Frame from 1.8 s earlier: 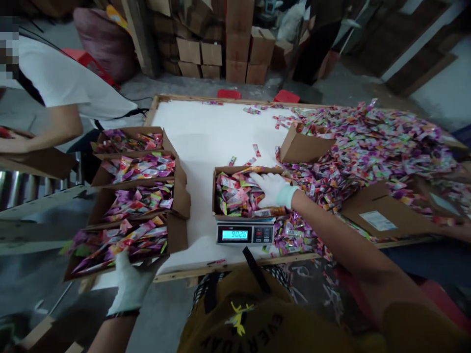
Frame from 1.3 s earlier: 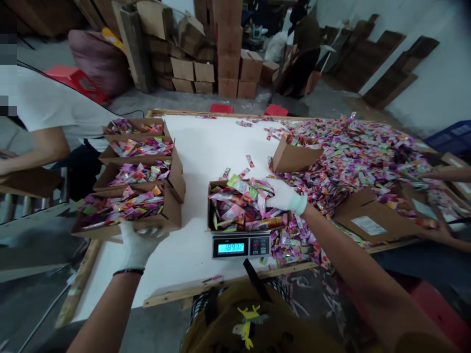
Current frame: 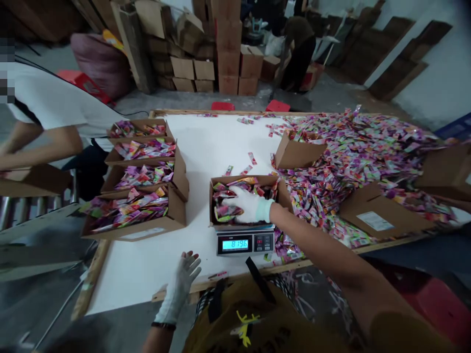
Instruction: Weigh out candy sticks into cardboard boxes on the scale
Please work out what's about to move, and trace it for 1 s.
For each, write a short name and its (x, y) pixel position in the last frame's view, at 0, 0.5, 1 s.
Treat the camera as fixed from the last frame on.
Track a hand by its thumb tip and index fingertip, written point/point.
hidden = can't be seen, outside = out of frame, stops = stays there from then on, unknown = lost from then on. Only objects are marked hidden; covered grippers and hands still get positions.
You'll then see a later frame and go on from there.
handful of wrapped candy sticks: (230, 201) (277, 174) hidden
right hand: (240, 218)/(225, 206) (272, 184)/(272, 177) unknown

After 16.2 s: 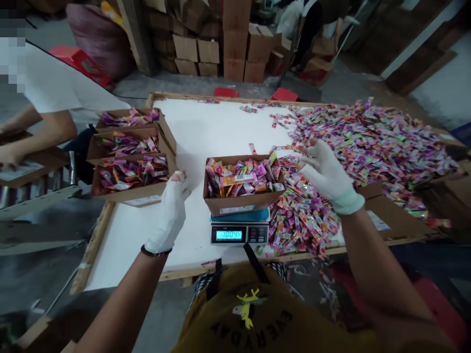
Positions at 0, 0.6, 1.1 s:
left hand: (176, 176)/(184, 172) (169, 214)/(179, 214) (184, 221)/(188, 222)
right hand: (296, 167)/(306, 141) (293, 205)/(308, 190) (324, 182)/(321, 179)

